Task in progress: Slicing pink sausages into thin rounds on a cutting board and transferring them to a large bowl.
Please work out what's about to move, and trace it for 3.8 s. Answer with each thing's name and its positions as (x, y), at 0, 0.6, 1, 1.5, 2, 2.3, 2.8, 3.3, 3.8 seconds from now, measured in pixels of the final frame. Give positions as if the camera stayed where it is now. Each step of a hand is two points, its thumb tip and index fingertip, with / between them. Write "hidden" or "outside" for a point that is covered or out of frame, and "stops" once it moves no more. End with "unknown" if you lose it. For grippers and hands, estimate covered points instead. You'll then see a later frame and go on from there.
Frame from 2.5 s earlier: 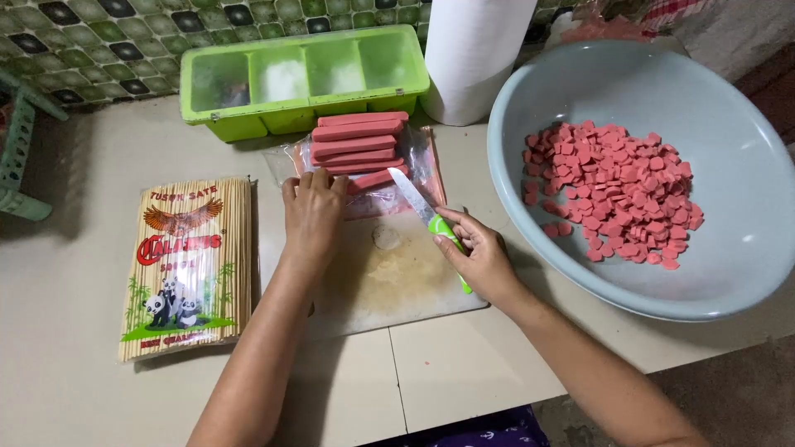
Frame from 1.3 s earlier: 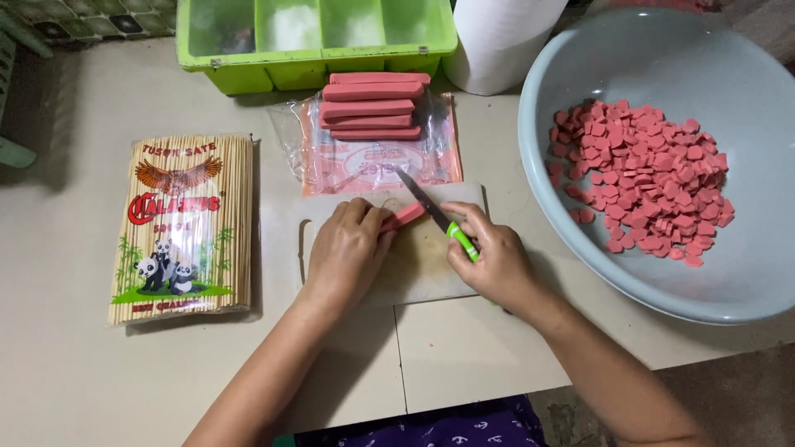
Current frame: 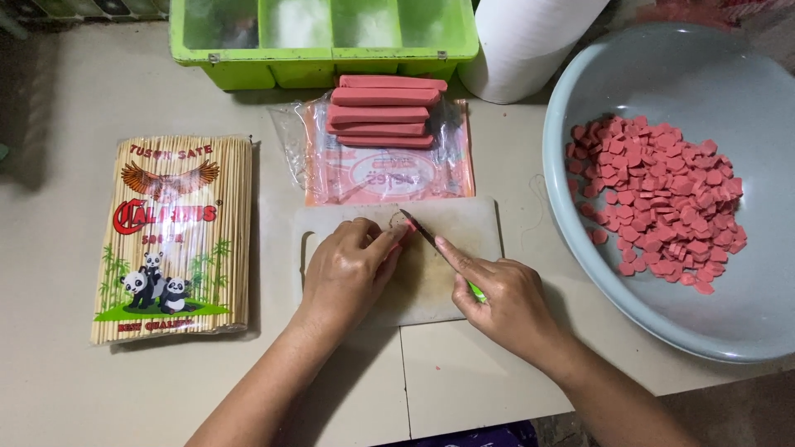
knife with green handle: (460, 273) (459, 274) (459, 274) (457, 274) (458, 274) (461, 277) (475, 269) stops
right hand: (463, 279)/(433, 241) (464, 278)/(435, 241) (466, 279)/(435, 242) (461, 279)/(431, 245) (461, 280)/(432, 245) (472, 285)/(441, 246) (475, 269)/(452, 237) (481, 260)/(449, 231) (482, 259)/(446, 232)

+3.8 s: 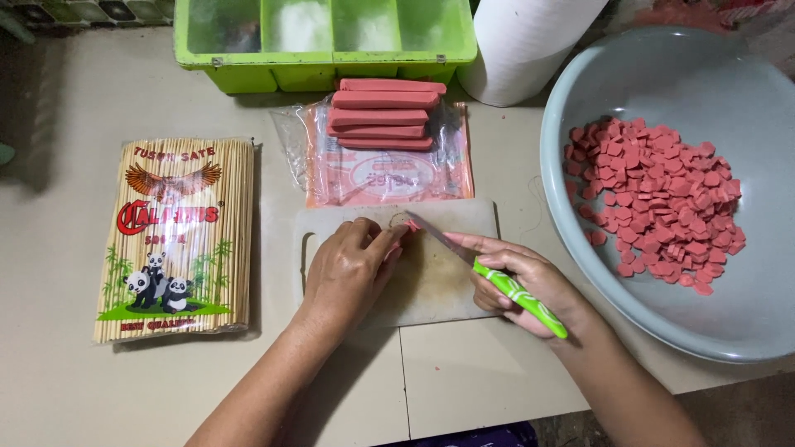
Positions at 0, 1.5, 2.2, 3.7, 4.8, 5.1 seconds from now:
knife with green handle: (478, 266) (460, 273) (454, 276) (466, 271) (452, 279) (451, 279)
right hand: (482, 260)/(446, 233) (468, 281)/(441, 243) (455, 280)/(427, 243) (469, 272)/(451, 234) (456, 284)/(428, 244) (455, 283)/(427, 248)

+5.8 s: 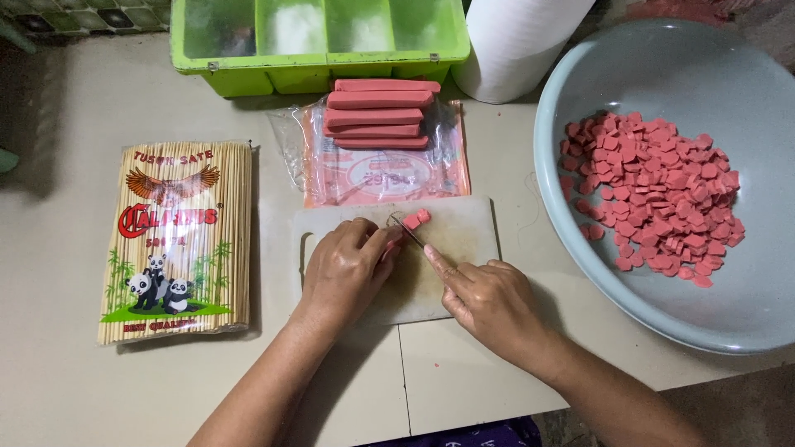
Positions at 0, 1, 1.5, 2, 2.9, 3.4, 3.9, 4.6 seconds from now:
knife with green handle: (448, 276) (460, 271) (458, 262) (446, 275) (443, 277) (443, 278) (446, 277) (462, 261)
right hand: (450, 281)/(423, 249) (467, 268)/(444, 239) (462, 280)/(447, 238) (449, 283)/(422, 247) (446, 283)/(417, 249) (448, 282)/(422, 249) (447, 277)/(421, 249) (462, 268)/(448, 229)

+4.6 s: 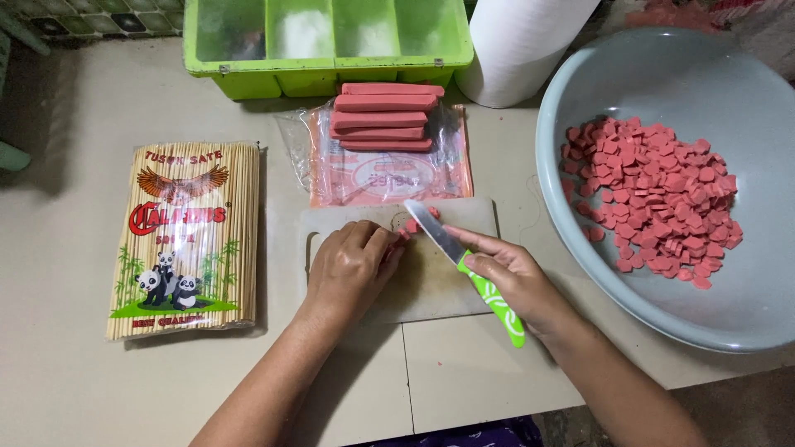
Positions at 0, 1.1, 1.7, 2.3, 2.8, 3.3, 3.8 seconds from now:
knife with green handle: (465, 262) (442, 277) (444, 279) (457, 268) (459, 263) (443, 278) (442, 278)
right hand: (465, 269)/(452, 230) (447, 286)/(419, 252) (448, 284)/(423, 254) (460, 269)/(442, 236) (455, 261)/(442, 221) (447, 285)/(421, 251) (448, 283)/(422, 253)

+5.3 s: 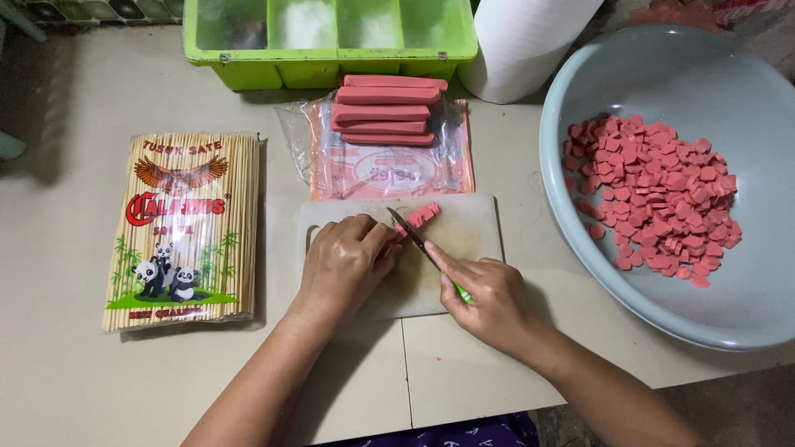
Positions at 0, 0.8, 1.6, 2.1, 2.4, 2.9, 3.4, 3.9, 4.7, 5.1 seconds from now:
right hand: (447, 279)/(425, 247) (443, 281)/(417, 252) (453, 269)/(433, 235) (462, 262)/(439, 240) (455, 274)/(445, 232) (446, 282)/(420, 248) (443, 284)/(416, 249) (443, 286)/(417, 255) (449, 288)/(423, 251) (453, 263)/(437, 235)

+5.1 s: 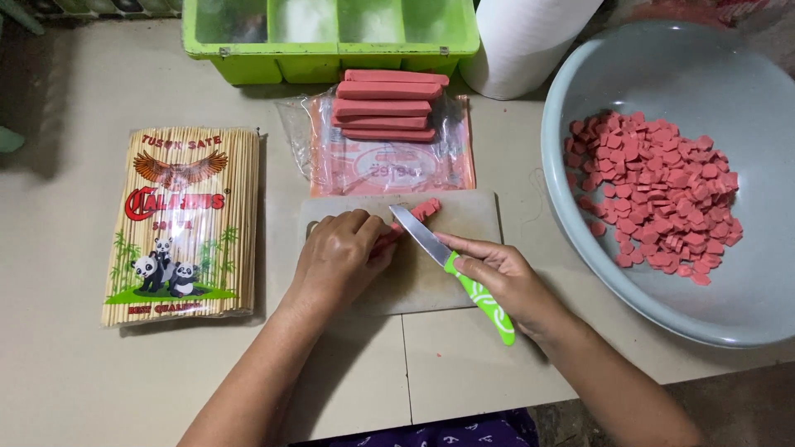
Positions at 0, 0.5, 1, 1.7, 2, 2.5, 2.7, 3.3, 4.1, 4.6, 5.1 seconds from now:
knife with green handle: (452, 262) (457, 257) (442, 265) (435, 270) (435, 271) (437, 273) (443, 266) (444, 265) (433, 270) stops
right hand: (454, 259)/(437, 231) (455, 263)/(446, 225) (448, 275)/(426, 238) (442, 277)/(415, 244) (440, 281)/(413, 251) (445, 280)/(421, 253) (457, 276)/(436, 245) (446, 280)/(432, 243) (439, 281)/(413, 249) (438, 283)/(413, 254) (448, 279)/(419, 243)

